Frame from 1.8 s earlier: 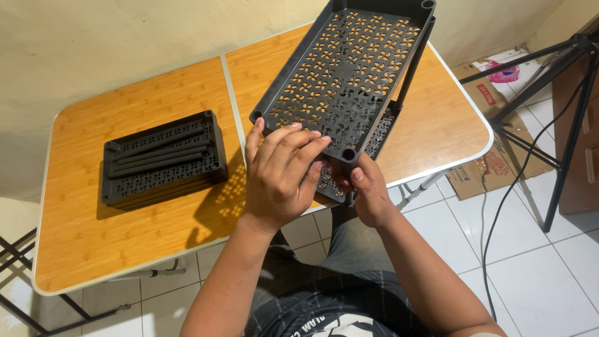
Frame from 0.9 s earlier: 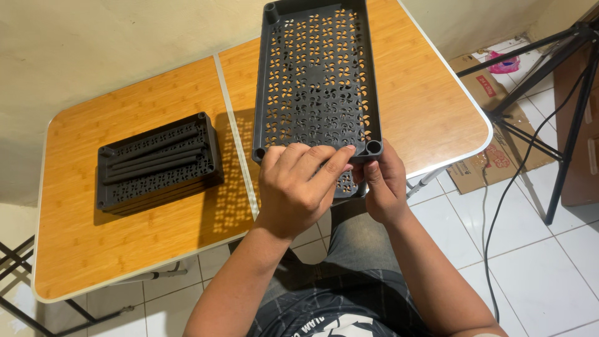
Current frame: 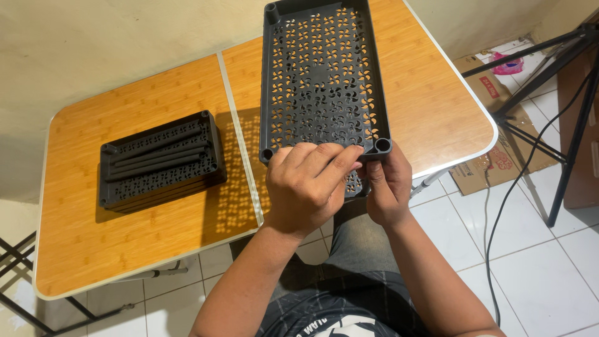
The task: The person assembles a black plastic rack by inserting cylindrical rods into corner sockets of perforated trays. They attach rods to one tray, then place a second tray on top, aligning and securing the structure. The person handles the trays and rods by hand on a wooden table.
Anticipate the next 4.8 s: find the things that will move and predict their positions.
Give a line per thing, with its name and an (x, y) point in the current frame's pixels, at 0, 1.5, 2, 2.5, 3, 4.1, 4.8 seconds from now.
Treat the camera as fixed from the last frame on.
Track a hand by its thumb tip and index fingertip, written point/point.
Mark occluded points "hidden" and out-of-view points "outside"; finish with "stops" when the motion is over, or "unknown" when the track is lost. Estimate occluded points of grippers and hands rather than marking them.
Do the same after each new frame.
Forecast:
left hand: (356, 158)/(358, 147) (348, 169)/(356, 154) (347, 168)/(352, 156) (339, 163)/(352, 149) stops

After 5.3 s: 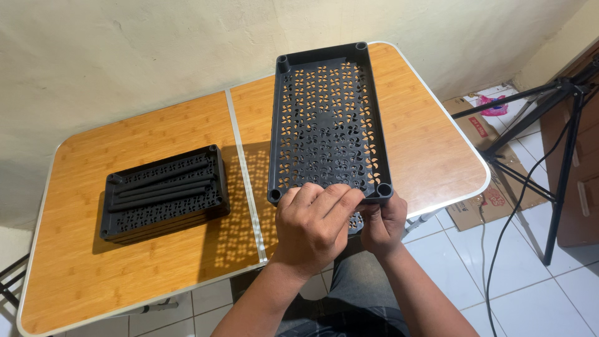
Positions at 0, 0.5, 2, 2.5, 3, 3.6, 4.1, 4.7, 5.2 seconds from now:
black two-tier plastic rack: (325, 125) (325, 126) (329, 129) (325, 132) (320, 132) (320, 131) (320, 129) (317, 139) (320, 142)
left hand: (345, 200)/(357, 191) (346, 199)/(356, 191) (324, 205)/(324, 195) (349, 213)/(343, 195) (361, 217)/(367, 201) (372, 223)/(380, 205) (307, 190)/(320, 173) (335, 199)/(362, 186) (353, 191)/(382, 180)
right hand: (371, 200)/(360, 198) (369, 201)/(359, 198) (373, 198)/(362, 197) (396, 185)/(381, 184) (418, 163)/(391, 160) (440, 159)/(400, 131) (371, 237)/(344, 194) (398, 213)/(375, 188) (409, 198)/(386, 182)

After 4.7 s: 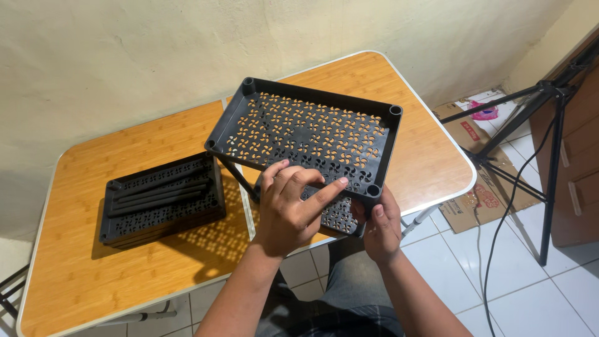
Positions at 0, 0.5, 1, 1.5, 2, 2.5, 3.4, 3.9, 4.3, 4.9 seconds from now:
black two-tier plastic rack: (303, 139) (306, 142) (306, 143) (316, 140) (325, 138) (324, 137) (331, 138) (330, 137) (327, 138) (310, 142)
left hand: (320, 195)/(344, 181) (336, 186)/(362, 174) (342, 181)/(365, 171) (354, 180)/(375, 170) (363, 179)/(386, 167) (359, 180)/(385, 167) (365, 180)/(390, 169) (366, 182)/(392, 169) (363, 183)/(390, 169) (352, 181)/(371, 170)
right hand: (380, 207)/(361, 185) (392, 193)/(371, 180) (399, 187)/(378, 185) (407, 189)/(386, 185) (413, 189)/(394, 186) (413, 187)/(393, 188) (418, 188)/(395, 186) (417, 188)/(395, 184) (416, 188)/(393, 184) (398, 186)/(377, 184)

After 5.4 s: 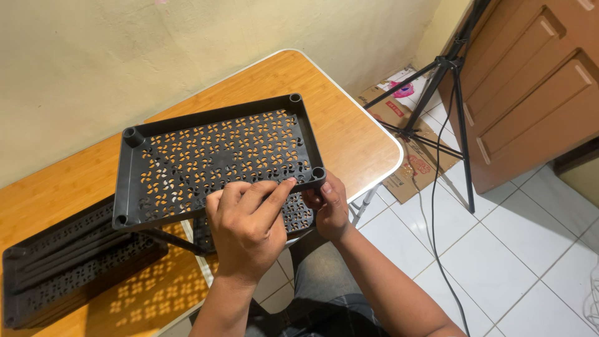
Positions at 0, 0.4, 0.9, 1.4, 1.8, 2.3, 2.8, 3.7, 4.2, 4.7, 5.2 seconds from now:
black two-tier plastic rack: (224, 165) (211, 171) (200, 177) (199, 179) (207, 178) stops
left hand: (274, 196)/(293, 180) (264, 200)/(281, 184) (252, 206)/(268, 191) (265, 210)/(265, 197) (265, 208)/(270, 198) (275, 198)/(276, 191) (275, 197)/(276, 190) (275, 194)/(277, 190) (278, 195)/(279, 192) (278, 195)/(277, 188) (277, 195)/(278, 187)
right hand: (327, 185)/(311, 189) (317, 187)/(304, 193) (313, 189)/(299, 197) (315, 193)/(301, 191) (321, 194)/(308, 194) (325, 191)/(308, 191) (311, 192)/(301, 188) stops

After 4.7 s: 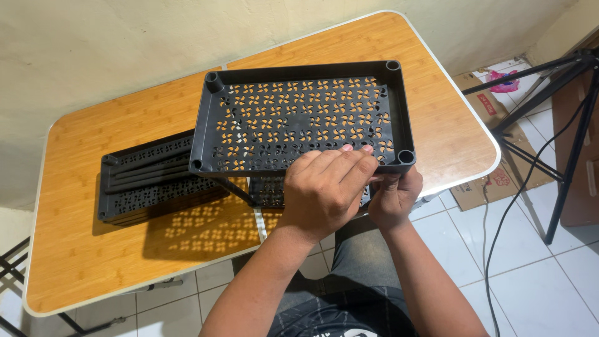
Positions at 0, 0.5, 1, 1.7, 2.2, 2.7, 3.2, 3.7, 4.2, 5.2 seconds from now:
black two-tier plastic rack: (299, 127) (297, 129) (298, 128) (321, 126) (333, 124) (334, 119) (352, 117) (349, 110) stops
left hand: (368, 163)/(370, 156) (366, 164)/(369, 155) (367, 166)/(369, 160) (289, 170)/(273, 152) (272, 187)/(252, 165) (287, 188)/(265, 162) (330, 197)/(308, 177) (337, 211)/(334, 174) (328, 197)/(333, 190) (329, 201)/(334, 193)
right hand: (394, 172)/(376, 167) (390, 170)/(377, 165) (392, 171)/(381, 164) (424, 158)/(412, 162) (443, 143)/(429, 136) (445, 140)/(464, 130) (334, 207)/(323, 183) (346, 209)/(328, 200) (347, 214)/(329, 203) (345, 214)/(328, 206)

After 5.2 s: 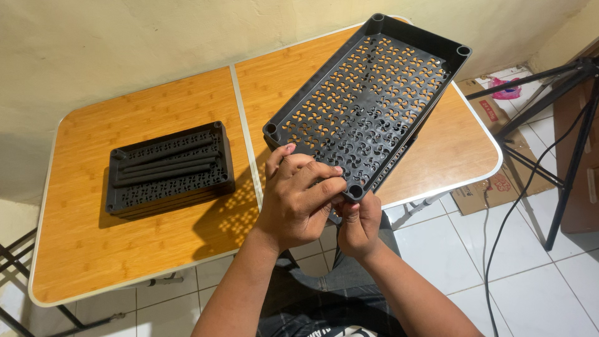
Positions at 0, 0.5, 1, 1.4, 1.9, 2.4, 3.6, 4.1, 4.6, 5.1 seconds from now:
black two-tier plastic rack: (363, 105) (363, 105) (362, 105) (362, 105) (361, 105) (357, 104) (356, 99) (352, 105) (346, 111) (350, 103)
left hand: (338, 193)/(344, 186) (337, 193)/(345, 186) (337, 195)/(345, 187) (337, 195)/(345, 187) (340, 196)/(344, 187) (336, 195)/(343, 186) (317, 175)/(302, 144) (339, 194)/(337, 168) (392, 243)/(370, 186) (434, 278)/(413, 203)
right hand: (353, 207)/(336, 200) (353, 207)/(337, 200) (353, 207)/(336, 197) (353, 207)/(337, 198) (352, 207)/(335, 200) (352, 205)/(332, 201) (396, 189)/(387, 195) (443, 171)/(415, 152) (467, 141)/(430, 121) (481, 97)/(441, 87)

